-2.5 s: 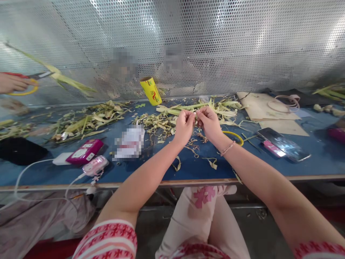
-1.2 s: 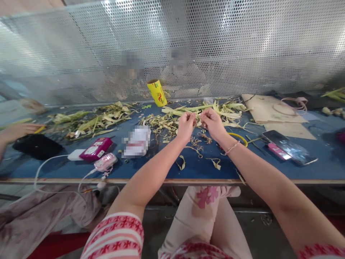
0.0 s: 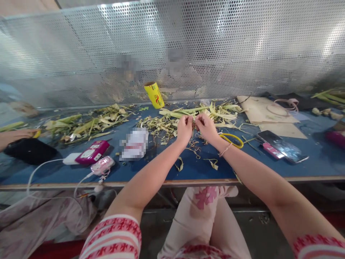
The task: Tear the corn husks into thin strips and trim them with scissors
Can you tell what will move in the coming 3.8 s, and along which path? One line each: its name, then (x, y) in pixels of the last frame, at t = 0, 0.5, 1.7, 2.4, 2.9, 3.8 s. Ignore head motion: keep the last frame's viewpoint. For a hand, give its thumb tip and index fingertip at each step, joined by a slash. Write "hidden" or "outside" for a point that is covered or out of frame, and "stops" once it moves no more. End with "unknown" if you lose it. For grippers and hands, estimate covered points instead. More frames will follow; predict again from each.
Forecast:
right hand: (193, 119)/(197, 122) (194, 118)/(198, 121) (194, 116)/(199, 119) (198, 114)/(201, 117) (195, 119)/(199, 116) (194, 123)/(194, 118)

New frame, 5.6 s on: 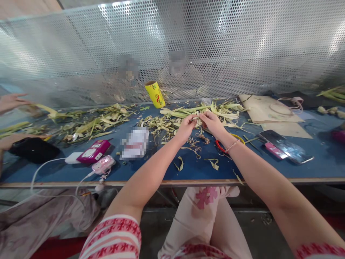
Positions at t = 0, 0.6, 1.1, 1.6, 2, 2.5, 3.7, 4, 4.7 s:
left hand: (199, 120)/(199, 118) (196, 114)/(194, 120) (193, 114)/(193, 122) (194, 111)/(192, 120) (200, 115)/(196, 123) (201, 114)/(195, 125) (199, 119)/(196, 124) (195, 116)/(197, 124) (198, 120)/(198, 125)
right hand: (197, 113)/(201, 120) (198, 117)/(202, 124) (195, 120)/(200, 126) (196, 112)/(200, 122) (197, 114)/(203, 123) (200, 114)/(203, 121) (201, 122)/(200, 123) stops

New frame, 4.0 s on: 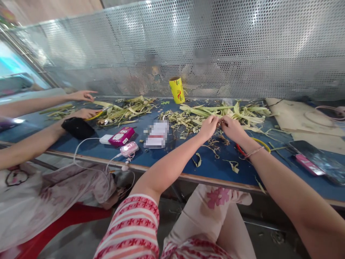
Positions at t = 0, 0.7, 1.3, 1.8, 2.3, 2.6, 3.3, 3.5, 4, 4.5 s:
left hand: (217, 116)/(218, 123) (220, 119)/(219, 124) (220, 120)/(220, 125) (216, 118)/(217, 123) (195, 103)/(201, 112) (178, 106)/(186, 106) (208, 124)/(207, 125) (206, 123)/(207, 126) (204, 118)/(207, 119) (183, 108)/(186, 104)
right hand: (222, 123)/(219, 125) (222, 123)/(219, 126) (223, 124)/(220, 127) (223, 123)/(219, 125) (225, 119)/(222, 123) (223, 123)/(222, 129) (222, 128)/(217, 130) (226, 128)/(221, 125) (224, 128)/(223, 121) (225, 126)/(225, 120)

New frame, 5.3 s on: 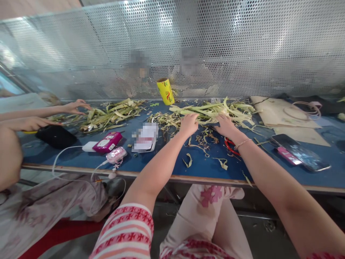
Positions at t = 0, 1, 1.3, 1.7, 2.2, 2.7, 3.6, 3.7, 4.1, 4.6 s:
large pale corn husk: (210, 113) (218, 111) (217, 112) (215, 114) (215, 114) (220, 114) (212, 114) (213, 114) (222, 115) (218, 116)
left hand: (197, 122)/(200, 116) (199, 119)/(202, 115) (206, 124)/(209, 115) (205, 124)/(207, 117) (206, 124)/(210, 120) (206, 121)/(210, 119) (203, 121)/(203, 122) (203, 121)/(204, 122) (204, 121)/(207, 117) (205, 124)/(206, 119)
right hand: (214, 126)/(213, 118) (220, 108)/(220, 113) (216, 107)/(217, 113) (213, 110)/(214, 116) (213, 112)/(215, 118) (217, 103)/(217, 112) (211, 125)/(210, 126) (210, 125)/(210, 127) (209, 121)/(211, 124) (208, 126)/(208, 128)

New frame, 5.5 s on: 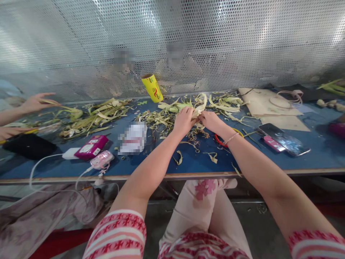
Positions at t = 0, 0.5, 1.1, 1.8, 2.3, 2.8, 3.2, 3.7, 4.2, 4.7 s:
large pale corn husk: (199, 109) (199, 108) (196, 108) (204, 106) (204, 108) (196, 115) (201, 119) (194, 114) (194, 114) (192, 107)
scissors with red and yellow handles: (226, 138) (226, 138) (226, 138) (226, 138) (226, 138) (226, 138) (226, 138) (226, 137) (235, 116) (240, 103)
left hand: (196, 118)/(194, 113) (197, 116)/(196, 117) (199, 118)/(197, 118) (199, 113)/(200, 108) (197, 111)/(200, 108) (185, 110)/(183, 107) (196, 119)/(195, 121) (185, 110)/(185, 109) (185, 109)/(186, 110) (183, 106)/(182, 110)
right hand: (200, 116)/(199, 118) (200, 117)/(198, 118) (204, 114)/(202, 117) (202, 114)/(204, 112) (201, 114)/(204, 111) (204, 113)/(203, 112) (199, 109)/(197, 112) (223, 136)/(224, 134) (231, 118)/(235, 117) (233, 101)/(246, 93)

